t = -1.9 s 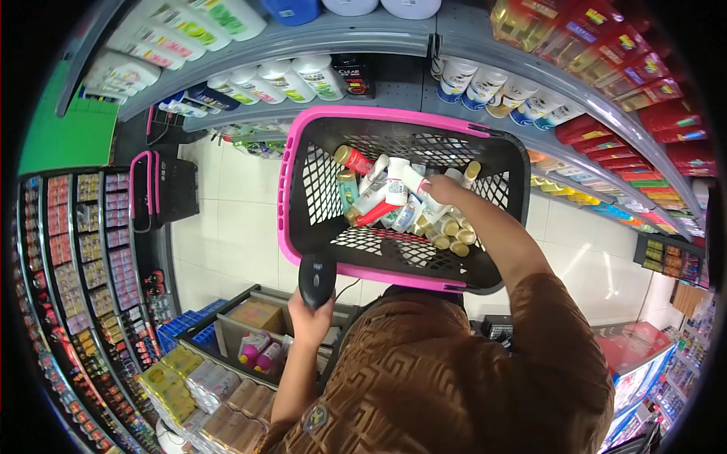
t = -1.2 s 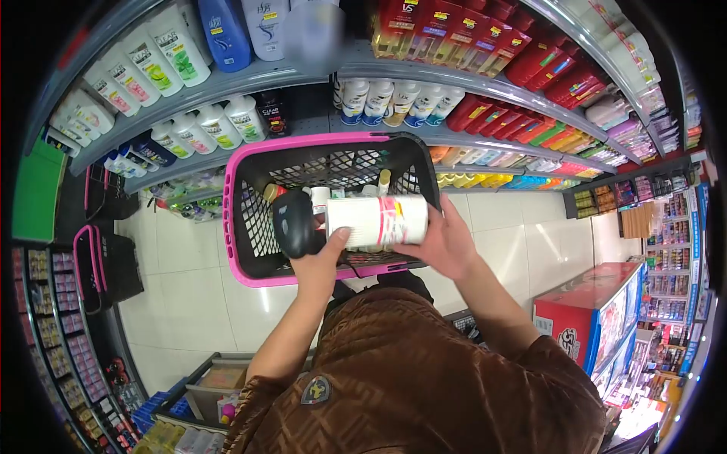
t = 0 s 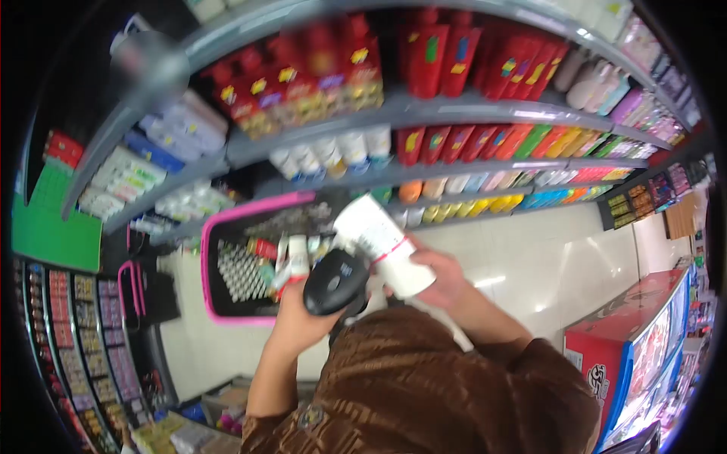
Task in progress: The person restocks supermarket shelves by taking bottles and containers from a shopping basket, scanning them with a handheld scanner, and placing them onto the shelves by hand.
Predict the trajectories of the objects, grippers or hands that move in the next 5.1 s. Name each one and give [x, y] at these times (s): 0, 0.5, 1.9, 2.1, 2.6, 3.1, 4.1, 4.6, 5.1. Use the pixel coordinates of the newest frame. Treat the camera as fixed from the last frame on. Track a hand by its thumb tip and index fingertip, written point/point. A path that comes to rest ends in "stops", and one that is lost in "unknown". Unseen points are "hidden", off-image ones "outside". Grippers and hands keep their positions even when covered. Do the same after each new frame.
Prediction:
black handheld barcode scanner: [335, 281] [328, 296] [288, 327] [294, 326] [315, 320] [326, 294] [438, 337] [367, 337] [379, 343]
white ribbed bottle with pink label: [384, 246] [473, 83] outside outside outside outside hidden hidden hidden
left hand: [347, 306]/[341, 286] [351, 319]/[338, 293] [304, 345]/[296, 317] [308, 339]/[302, 316] [331, 335]/[322, 312] [351, 312]/[342, 296] [278, 285]/[281, 274] [291, 276]/[292, 269] [310, 253]/[297, 247]
right hand: [414, 254]/[381, 232] [481, 121]/[479, 63] outside outside outside [418, 147]/[436, 149] [444, 354]/[450, 355] [357, 341]/[362, 338] [377, 402]/[382, 407]

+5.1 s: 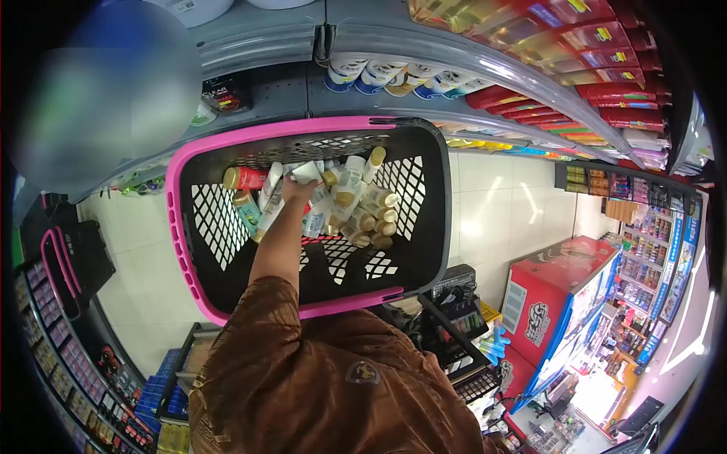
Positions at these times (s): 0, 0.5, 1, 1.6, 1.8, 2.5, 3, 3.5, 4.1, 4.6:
black handheld barcode scanner: [418, 297] [424, 299] [428, 277] [443, 276] [457, 270] [526, 300] [454, 364] [529, 339] hidden hidden
white ribbed bottle with pink label: [304, 175] [322, 217] [374, 280] [517, 340] [506, 311] [457, 379] [405, 379] [515, 351] hidden hidden
left hand: [314, 182]/[289, 172] [321, 213]/[318, 213] [339, 282]/[364, 250] [492, 338]/[484, 273] [495, 275]/[519, 272] [428, 365]/[479, 316] [382, 364]/[429, 317] [500, 342]/[515, 313] unknown
right hand: [412, 353]/[415, 356] [420, 310]/[422, 313] [420, 281]/[424, 285] [439, 289]/[442, 296] [453, 282]/[457, 287] [500, 341]/[503, 320] [450, 391]/[454, 369] [523, 362]/[532, 342] [468, 274]/[470, 279] [479, 269]/[476, 275]

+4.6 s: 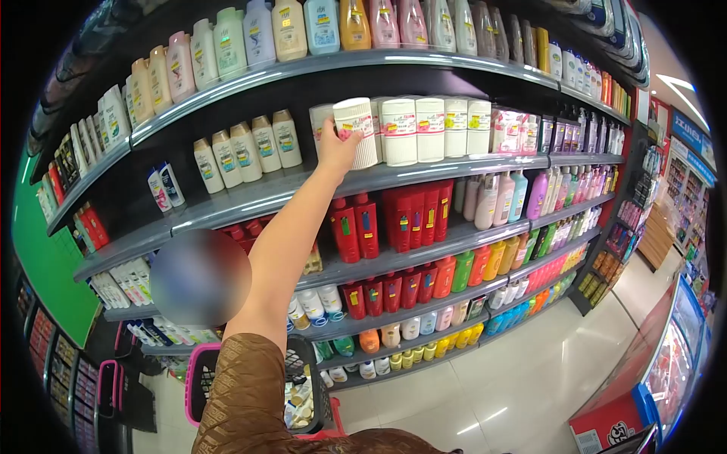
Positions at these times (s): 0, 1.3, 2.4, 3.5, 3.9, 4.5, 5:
black handheld barcode scanner: hidden [442, 452] outside [348, 384] [327, 379] [328, 388] [382, 357]
white ribbed bottle with pink label: hidden hidden [258, 387] [236, 370] [268, 379] [299, 385] [317, 372]
left hand: [361, 133]/[342, 118] [362, 158]/[347, 151] [255, 392]/[252, 387] [221, 366]/[240, 367] [255, 368]/[268, 367] [268, 360]/[332, 361] [304, 353]/[339, 358]
right hand: [436, 441]/[441, 449] [434, 449]/outside outside [340, 399]/[343, 401] [323, 398]/[327, 395] [340, 413]/[336, 390] [385, 383]/[390, 373]

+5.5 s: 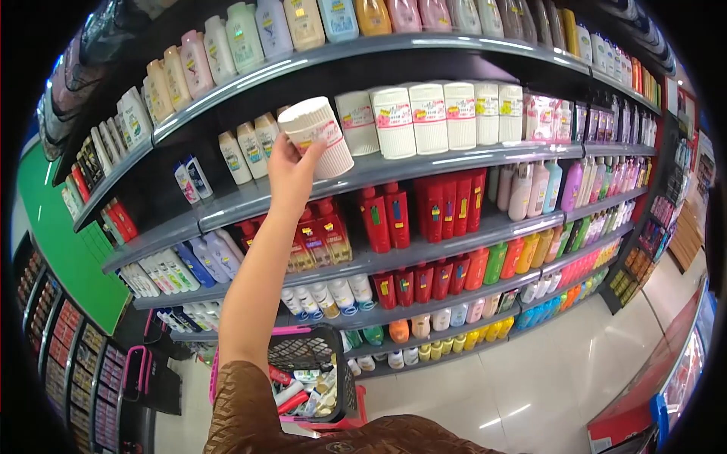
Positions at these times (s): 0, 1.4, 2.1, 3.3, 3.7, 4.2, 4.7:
black handheld barcode scanner: hidden hidden [460, 429] outside outside [421, 443] [474, 421]
white ribbed bottle with pink label: [317, 138] [357, 127] hidden hidden hidden [349, 117] [349, 117]
left hand: [323, 141]/[308, 128] [356, 145]/[342, 127] [248, 384]/[246, 370] [285, 411]/[282, 405] [267, 406]/[268, 403] [286, 333]/[289, 328] [382, 136]/[365, 125]
right hand: [472, 448]/outside [475, 418]/[482, 430] [455, 430]/[462, 439] outside outside [413, 448]/outside [466, 424]/[478, 434]

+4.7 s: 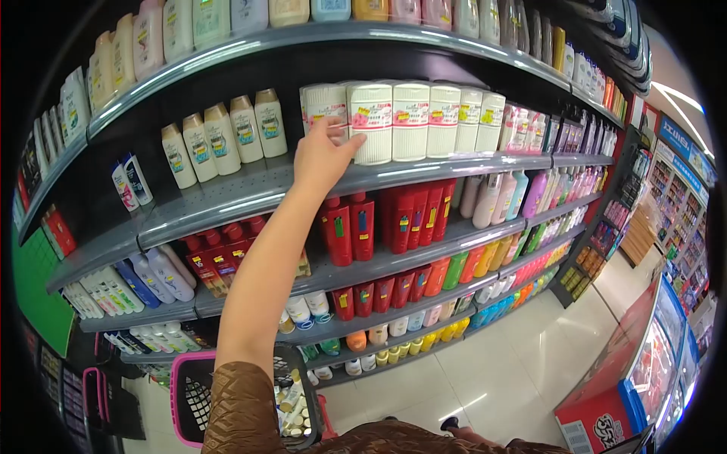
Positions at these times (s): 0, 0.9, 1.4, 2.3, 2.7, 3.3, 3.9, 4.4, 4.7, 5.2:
black handheld barcode scanner: [450, 424] [457, 410] [458, 419] [374, 373] [287, 385] [333, 395] [330, 400] [320, 400] [318, 399] [325, 397]
white ribbed bottle with pink label: [370, 124] [340, 127] [332, 128] stops
white ribbed bottle with pink label: [410, 121] [410, 121] [410, 121] [410, 121] [410, 121] [408, 123] [384, 122] [373, 124] stops
white ribbed bottle with pink label: [443, 121] [443, 121] [443, 121] [443, 121] [443, 121] [443, 121] [443, 121] [443, 121] [441, 124] [426, 122]
left hand: [360, 139]/[340, 124] [341, 149]/[323, 136] [329, 149]/[316, 137] [344, 400]/[348, 385] [307, 394]/[319, 387] [356, 398]/[361, 392] [357, 404]/[353, 397] [347, 403]/[346, 399] [345, 402]/[344, 399] [351, 400]/[349, 396]
right hand: [443, 429]/[455, 436] [444, 398]/[452, 407] [453, 426]/[462, 433] [370, 402]/[382, 384] [327, 398]/[320, 377] [416, 99]/[418, 79] [386, 93]/[384, 84] [388, 85]/[391, 74] [438, 99]/[445, 85] [421, 94]/[420, 82]

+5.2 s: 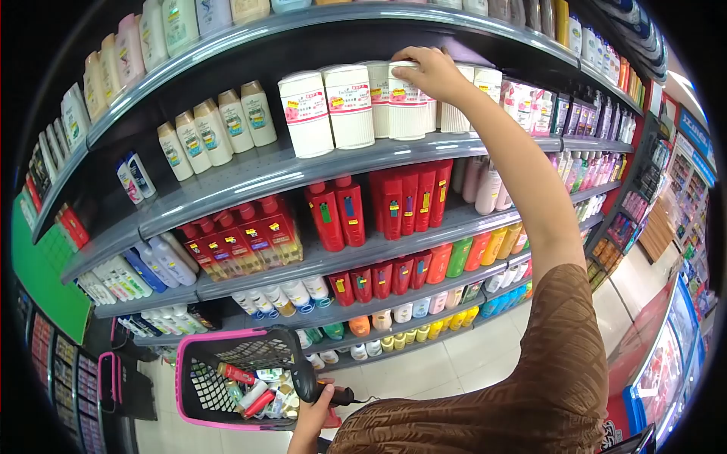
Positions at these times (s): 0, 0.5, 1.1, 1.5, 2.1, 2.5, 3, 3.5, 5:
black handheld barcode scanner: [306, 381] [302, 385] [301, 387] [299, 385] [306, 375] [324, 401] outside [255, 428] [263, 397]
left hand: [329, 387]/[330, 382] [326, 392]/[327, 386] [324, 391]/[325, 386] [323, 389]/[324, 385] [336, 383]/[332, 374] [347, 424]/[344, 413] outside outside [243, 408]/[240, 407]
right hand: [398, 72]/[398, 60] [383, 63]/[388, 50] [354, 82]/[356, 59] [358, 73]/[358, 61] [357, 392]/[329, 364] [335, 419]/[328, 394] outside [253, 449]/[261, 435] [271, 407]/[266, 391]

